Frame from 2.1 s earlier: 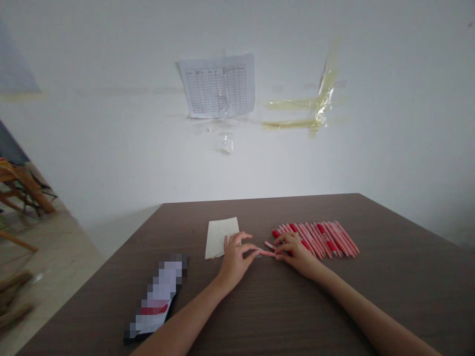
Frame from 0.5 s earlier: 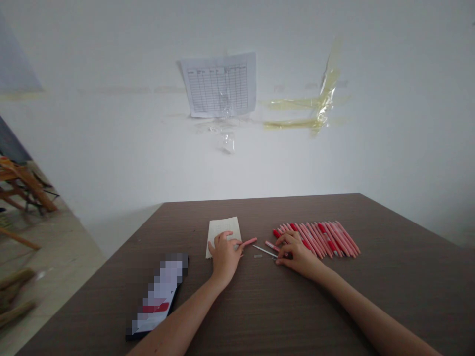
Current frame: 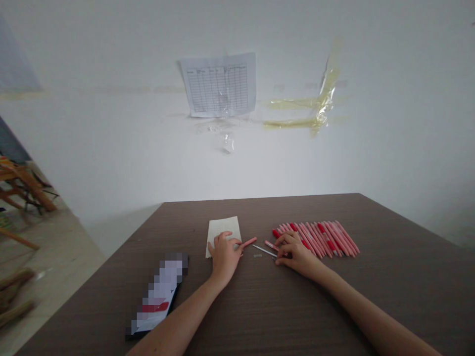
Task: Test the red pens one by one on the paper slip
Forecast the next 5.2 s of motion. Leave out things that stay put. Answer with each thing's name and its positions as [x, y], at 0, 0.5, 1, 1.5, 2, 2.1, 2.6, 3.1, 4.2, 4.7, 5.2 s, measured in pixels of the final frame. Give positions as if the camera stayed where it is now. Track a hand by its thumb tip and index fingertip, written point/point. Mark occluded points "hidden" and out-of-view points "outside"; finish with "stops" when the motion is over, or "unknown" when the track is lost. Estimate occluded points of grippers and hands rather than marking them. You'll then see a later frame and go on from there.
left hand: [241, 245]/[242, 246] [234, 240]/[232, 232] [233, 242]/[231, 234] [232, 243]/[230, 235] [237, 241]/[236, 236] [240, 243]/[240, 240] [242, 253]/[241, 252] [240, 256]/[239, 254] [239, 262]/[237, 258] [237, 263]/[236, 259] [241, 261]/[239, 259]
right hand: [275, 263]/[279, 262] [283, 243]/[278, 238] [293, 241]/[288, 230] [293, 242]/[288, 230] [287, 241]/[285, 230] [284, 243]/[280, 232] [271, 257]/[262, 247] [267, 263]/[257, 254] [270, 259]/[263, 257] [269, 260]/[265, 259] [263, 265]/[261, 262]

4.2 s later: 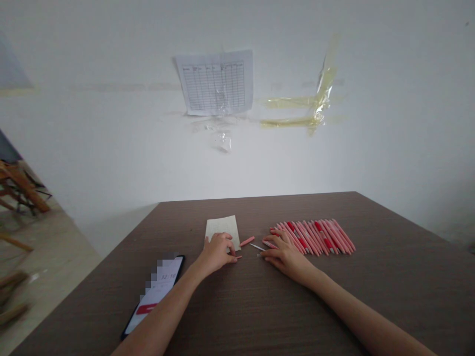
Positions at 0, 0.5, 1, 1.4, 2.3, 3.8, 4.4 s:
small pink pen plunger: [237, 257] [238, 256] [240, 257] [243, 257] [257, 255] stops
left hand: [236, 260]/[234, 257] [234, 261]/[233, 258] [238, 259]/[236, 258] [245, 258]/[239, 258] [255, 257]/[254, 257] stops
right hand: [267, 257]/[261, 256] [266, 258]/[262, 257] [260, 264]/[258, 260] [264, 259]/[261, 261] [268, 253]/[268, 254] stops

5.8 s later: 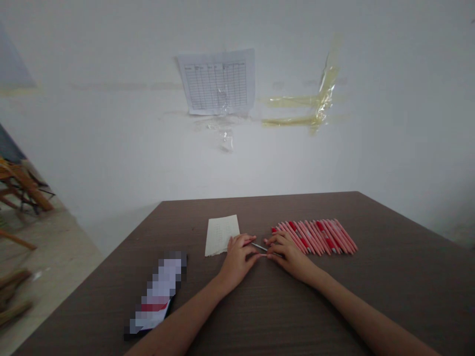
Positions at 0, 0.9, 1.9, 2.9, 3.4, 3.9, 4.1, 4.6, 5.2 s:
pink pen barrel half: hidden hidden [270, 243] [272, 245] [272, 243] [270, 246] [268, 248] [266, 249] [282, 230]
small pink pen plunger: [261, 255] [262, 255] [258, 251] [257, 250] [255, 246] [256, 247] [258, 249] hidden hidden
left hand: [261, 257]/[261, 254] [261, 256]/[260, 255] [257, 252]/[254, 251] [255, 251]/[254, 250] [252, 247]/[252, 247] [254, 248]/[255, 247] [254, 249]/[255, 248] stops
right hand: [268, 256]/[267, 258] [269, 254]/[265, 251] [276, 257]/[276, 258] [278, 247]/[280, 249] [282, 241]/[280, 245] [279, 244]/[277, 246] [278, 246]/[275, 248] [276, 247]/[274, 249] [284, 234]/[283, 234]

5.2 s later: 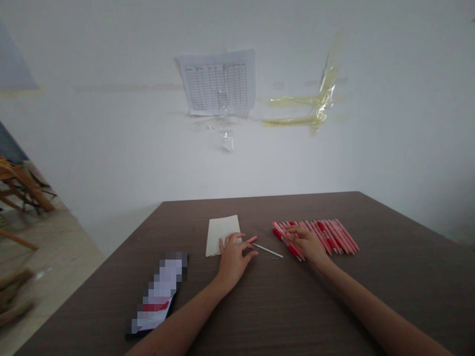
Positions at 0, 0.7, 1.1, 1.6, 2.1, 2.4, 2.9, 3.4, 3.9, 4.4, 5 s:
pink pen barrel half: [283, 230] [282, 231] [282, 236] [281, 236] [276, 239] [274, 243] stops
left hand: [255, 252]/[255, 250] [255, 252]/[255, 250] [256, 252]/[255, 251] [255, 252]/[255, 251] [254, 254]/[254, 252] [254, 252]/[254, 251] [253, 253]/[255, 252] [253, 253]/[254, 252] [253, 253]/[255, 252] [247, 248]/[249, 243] [245, 247]/[246, 242]
right hand: [285, 234]/[284, 235] [286, 236]/[284, 239] [285, 241]/[284, 243] [285, 239]/[283, 239] [282, 244]/[280, 243] [279, 246]/[278, 246] [281, 244]/[277, 245] [278, 247]/[275, 247] [277, 258]/[276, 258] stops

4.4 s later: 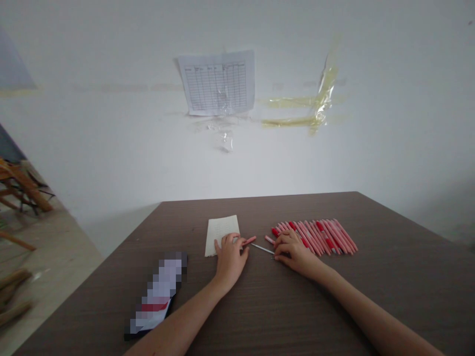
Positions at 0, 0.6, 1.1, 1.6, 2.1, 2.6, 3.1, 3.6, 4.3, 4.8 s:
pink pen barrel half: [249, 240] [249, 241] [248, 240] [250, 239] [261, 245] [265, 248] [266, 250] [265, 248] [248, 242] [250, 241]
left hand: [246, 248]/[248, 243] [244, 247]/[245, 242] [245, 244]/[244, 243] [245, 241]/[246, 242] [252, 247]/[254, 246] [256, 250]/[258, 248] [259, 253]/[259, 251] [257, 251]/[257, 249] [244, 245]/[242, 246] [253, 250]/[254, 246]
right hand: [276, 257]/[275, 258] [276, 256]/[276, 259] [278, 250]/[276, 254] [279, 246]/[276, 249] [278, 244]/[275, 244] stops

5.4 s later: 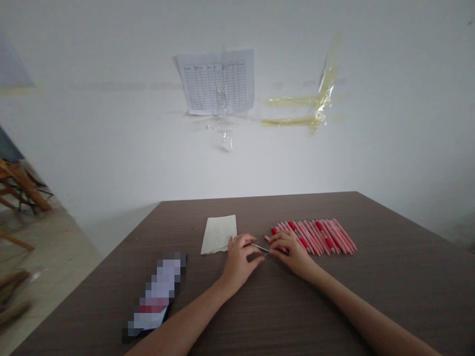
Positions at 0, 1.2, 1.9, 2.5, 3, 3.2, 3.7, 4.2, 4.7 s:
left hand: [262, 258]/[262, 255] [258, 253]/[259, 253] [246, 247]/[249, 249] [245, 248]/[247, 249] [246, 248]/[248, 248] [247, 247]/[248, 248] [247, 246]/[249, 247] [246, 246]/[248, 247] [249, 247]/[252, 248]
right hand: [270, 251]/[270, 252] [271, 252]/[270, 251] [277, 253]/[277, 255] [280, 246]/[279, 248] stops

